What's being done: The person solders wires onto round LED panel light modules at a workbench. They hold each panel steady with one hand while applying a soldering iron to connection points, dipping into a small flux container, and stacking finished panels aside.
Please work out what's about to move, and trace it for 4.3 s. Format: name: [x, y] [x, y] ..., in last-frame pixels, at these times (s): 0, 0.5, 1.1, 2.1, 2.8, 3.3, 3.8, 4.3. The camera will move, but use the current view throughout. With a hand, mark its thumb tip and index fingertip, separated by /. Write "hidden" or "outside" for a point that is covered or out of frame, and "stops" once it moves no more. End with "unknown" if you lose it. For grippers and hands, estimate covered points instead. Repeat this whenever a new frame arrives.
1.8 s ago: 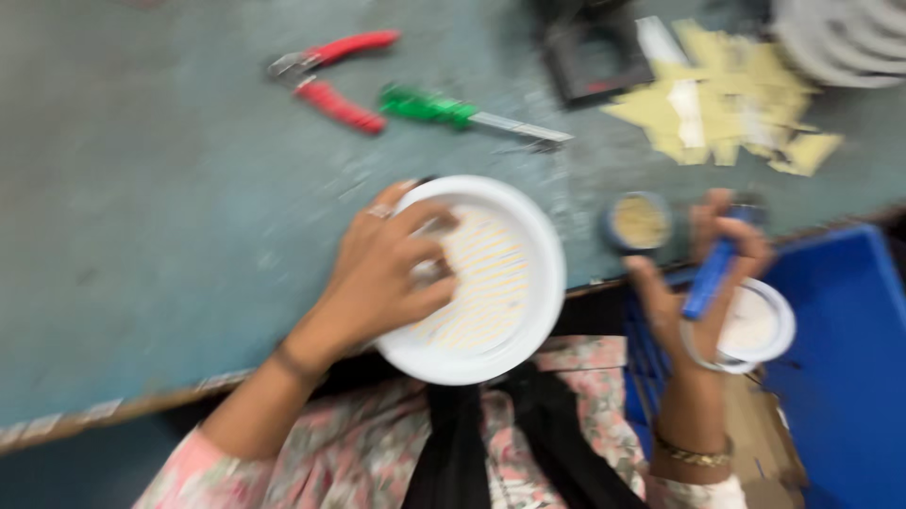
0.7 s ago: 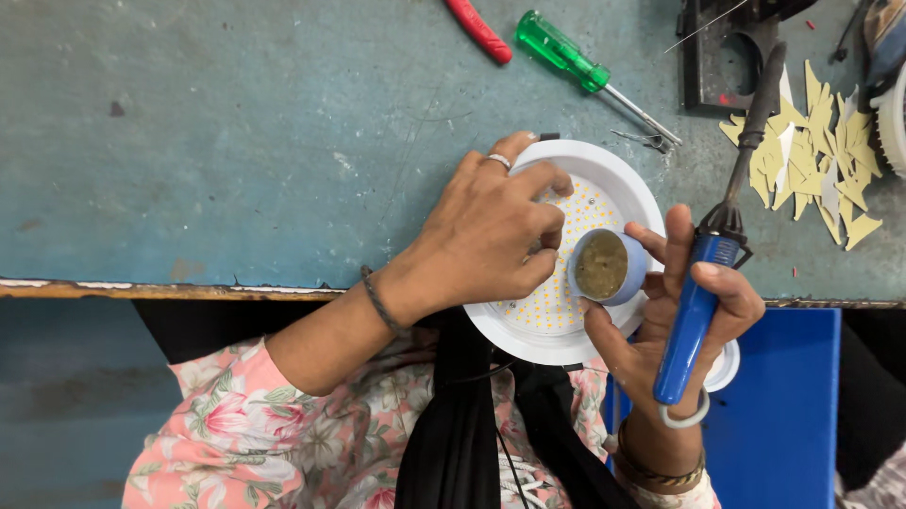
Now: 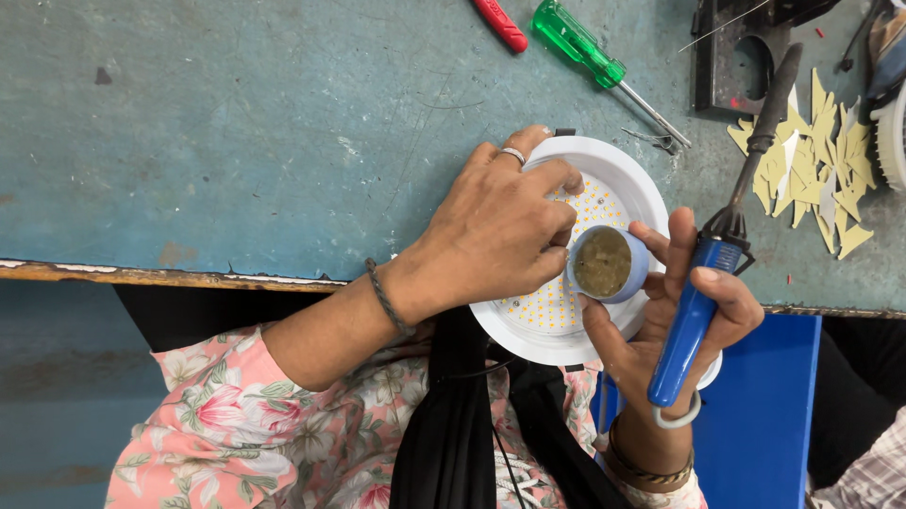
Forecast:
small blue flux cup: [607, 263] [606, 258] [614, 255] [727, 231] stops
blue-handled soldering iron: [719, 250] [718, 247] [724, 244] [856, 288] [754, 326] [741, 315] [735, 314] [722, 308]
left hand: [555, 245]/[553, 226] [559, 245]/[554, 227] [558, 248]/[557, 231] [560, 253]/[558, 247] [555, 246]/[557, 237] [555, 245]/[558, 235] [550, 242]/[550, 232] [544, 244]/[544, 234]
right hand: [577, 300]/[692, 282] [580, 293]/[683, 272] [588, 294]/[697, 274] [823, 313]/[875, 291] [799, 320]/[854, 324] [787, 309]/[850, 317] [777, 305]/[841, 312] [756, 297]/[818, 297]

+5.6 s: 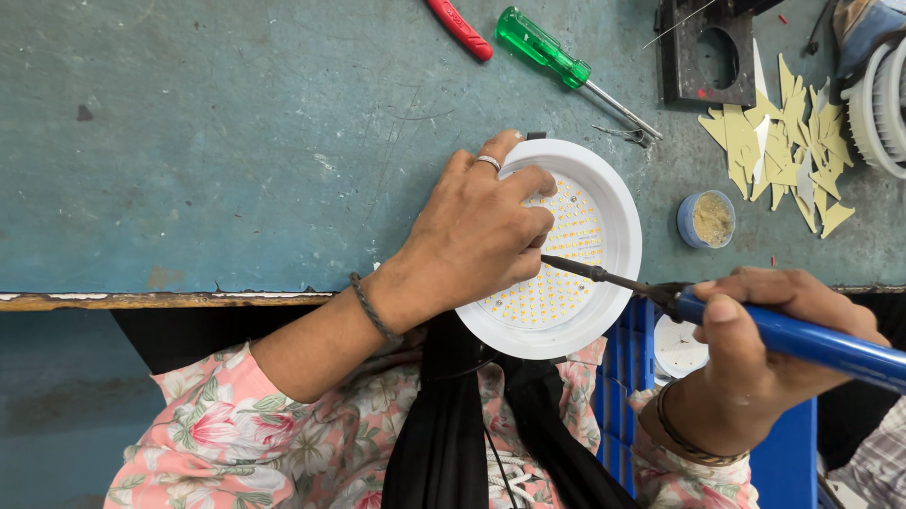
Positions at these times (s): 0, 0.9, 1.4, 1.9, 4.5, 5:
round white LED panel light: [539, 249] [549, 245] [66, 7] hidden hidden hidden
blue-handled soldering iron: [691, 303] [762, 231] hidden hidden hidden hidden
stack of round white LED panel lights: [878, 107] hidden hidden hidden [791, 103] [816, 90]
left hand: [530, 245]/[530, 232] [531, 194]/[538, 133] outside outside unknown
right hand: [725, 291]/[791, 292] [750, 287]/[777, 240] [662, 224]/[651, 199] [650, 246]/[663, 223] [874, 160]/[898, 168] unknown

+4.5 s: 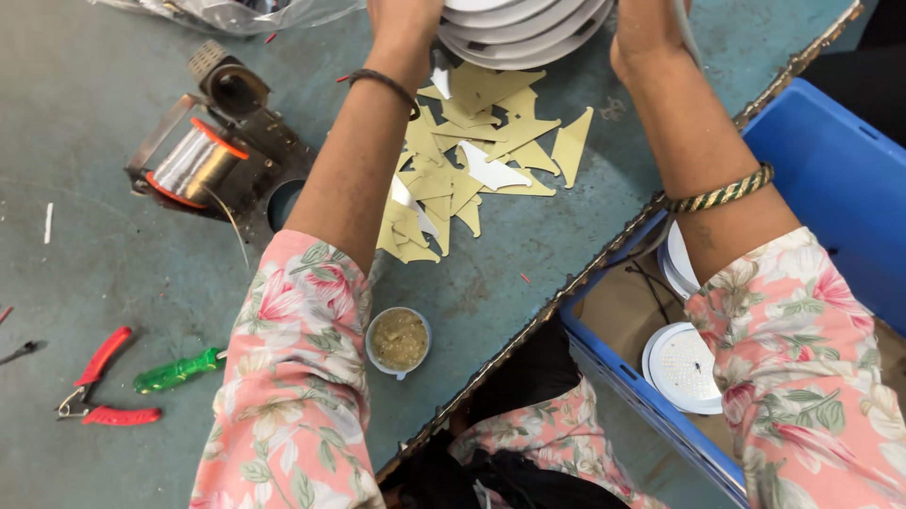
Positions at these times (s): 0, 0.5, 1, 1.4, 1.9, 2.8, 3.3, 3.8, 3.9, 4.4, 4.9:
blue-handled soldering iron: hidden hidden [589, 77] [167, 388] [281, 327] [147, 302] [219, 354] [240, 347] [239, 348] [231, 351] [225, 352]
stack of round white LED panel lights: [524, 21] [457, 78] [316, 199] outside [236, 421] [198, 479] [196, 491] stops

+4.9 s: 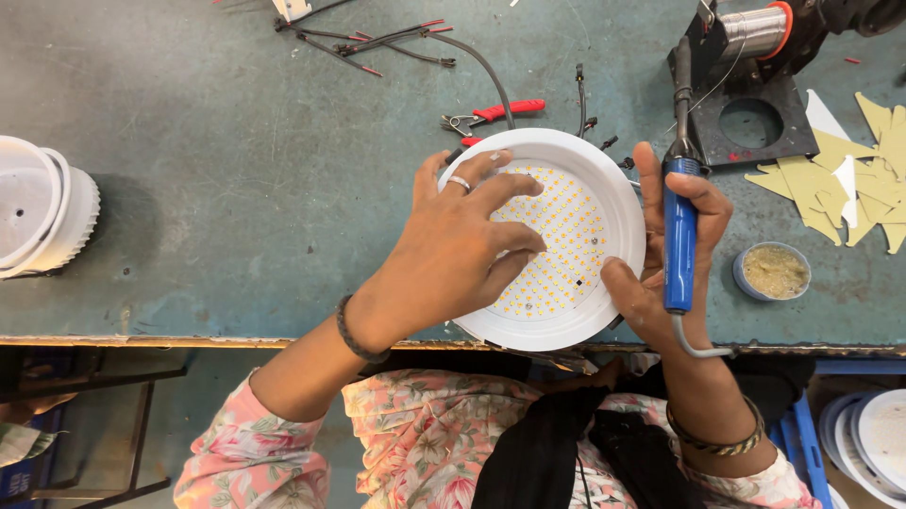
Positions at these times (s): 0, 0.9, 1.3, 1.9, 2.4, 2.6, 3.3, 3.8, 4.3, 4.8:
small blue flux cup: [772, 271] [772, 271] [772, 271] [772, 271] [781, 275] [806, 263] [606, 290] [555, 276] [528, 281] [590, 284]
blue-handled soldering iron: [682, 170] [688, 160] [702, 163] [894, 230] [887, 272] outside [767, 262] [748, 246] [738, 250] [896, 275]
stack of round white LED panel lights: [538, 239] [544, 239] [550, 236] [520, 263] [559, 273] [563, 273] [567, 263] stops
left hand: [527, 259]/[530, 253] [538, 250]/[539, 241] [524, 248]/[530, 246] [516, 269]/[505, 267] [543, 293]/[538, 285] [555, 293]/[549, 285] [562, 282]/[562, 278] [557, 274]/[557, 266] [558, 274]/[556, 262] [553, 277]/[547, 278]
right hand: [605, 262]/[673, 195] [622, 213]/[665, 145] [635, 201]/[656, 148] [723, 271]/[855, 220] [747, 290]/[857, 273] [774, 286]/outside [635, 332]/[719, 299] [620, 322]/[701, 283] [614, 320]/[691, 287] [673, 317]/[835, 319]

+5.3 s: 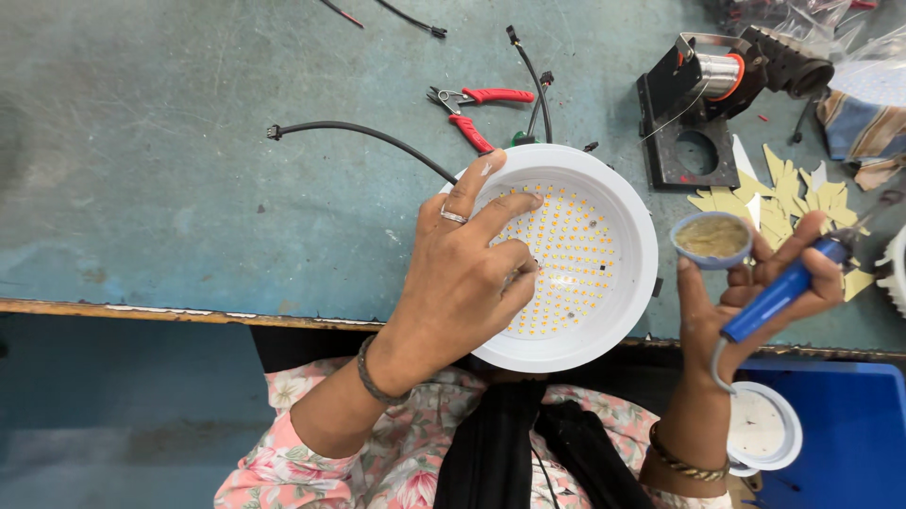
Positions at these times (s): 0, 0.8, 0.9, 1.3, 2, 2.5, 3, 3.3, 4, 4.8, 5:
small blue flux cup: [711, 239] [705, 219] stops
blue-handled soldering iron: [824, 254] [828, 288] [855, 324] [776, 167] [746, 355] [714, 345] [733, 350] [711, 341] [751, 349] [792, 327] [736, 279]
stack of round white LED panel lights: [546, 257] [550, 257] [550, 253] [552, 248] [547, 256] [547, 258] [545, 258] [546, 257] [545, 257] [511, 256] [490, 256]
left hand: [529, 273]/[516, 271] [529, 275]/[515, 275] [531, 274]/[515, 274] [532, 262]/[533, 257] [540, 274]/[528, 266] [540, 278]/[528, 269] [540, 276]/[530, 264] [539, 275]/[529, 262] [540, 276]/[530, 262] [497, 270]/[487, 266] [481, 271]/[473, 264]
right hand: [674, 263]/[791, 266] [800, 320]/[839, 291] [843, 357]/[836, 309] [892, 367]/[842, 321] [755, 342]/[820, 339] [718, 332]/[769, 326] [745, 332]/[797, 329] [717, 322]/[779, 324] [762, 335]/[802, 330] [808, 302]/[799, 311] [743, 260]/[740, 270]

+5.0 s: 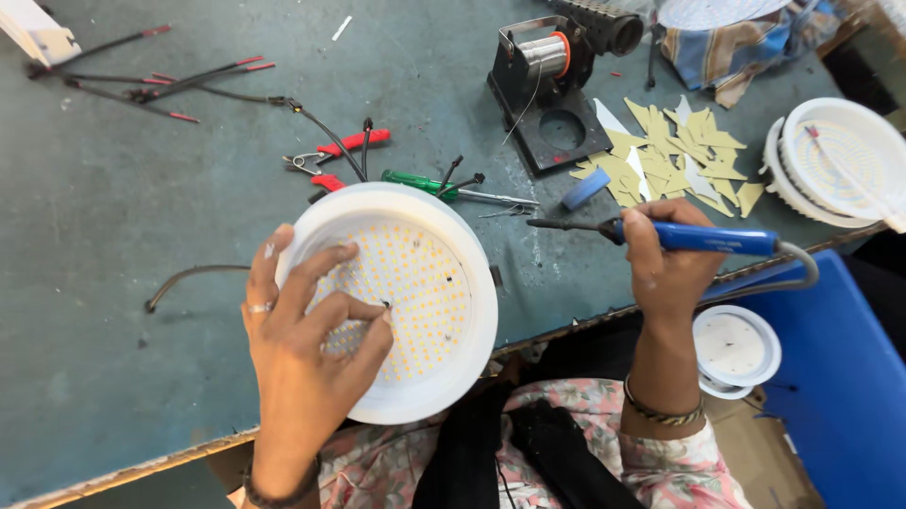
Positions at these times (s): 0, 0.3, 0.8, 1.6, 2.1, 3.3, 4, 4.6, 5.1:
blue-handled soldering iron: [634, 232] [575, 211] [600, 241] [575, 221] [563, 220] [560, 216] [728, 228] [621, 242] [554, 214]
stack of round white LED panel lights: [385, 303] [383, 311] [377, 311] [379, 311] [381, 308] [380, 308] [416, 287] [431, 269] [426, 249]
left hand: [382, 320]/[369, 318] [376, 330]/[366, 328] [372, 332]/[364, 331] [379, 329]/[365, 328] [379, 327]/[368, 326] [380, 327]/[368, 326] [404, 307]/[394, 304] [418, 282]/[405, 282] [408, 244]/[395, 249]
right hand: [632, 213]/[635, 221] [569, 197]/[573, 203] [595, 223]/[598, 228] [570, 204]/[575, 209] [554, 205]/[559, 208] [550, 204]/[555, 206] [757, 234]/[731, 225] [657, 287]/[641, 229] [546, 245]/[562, 191]

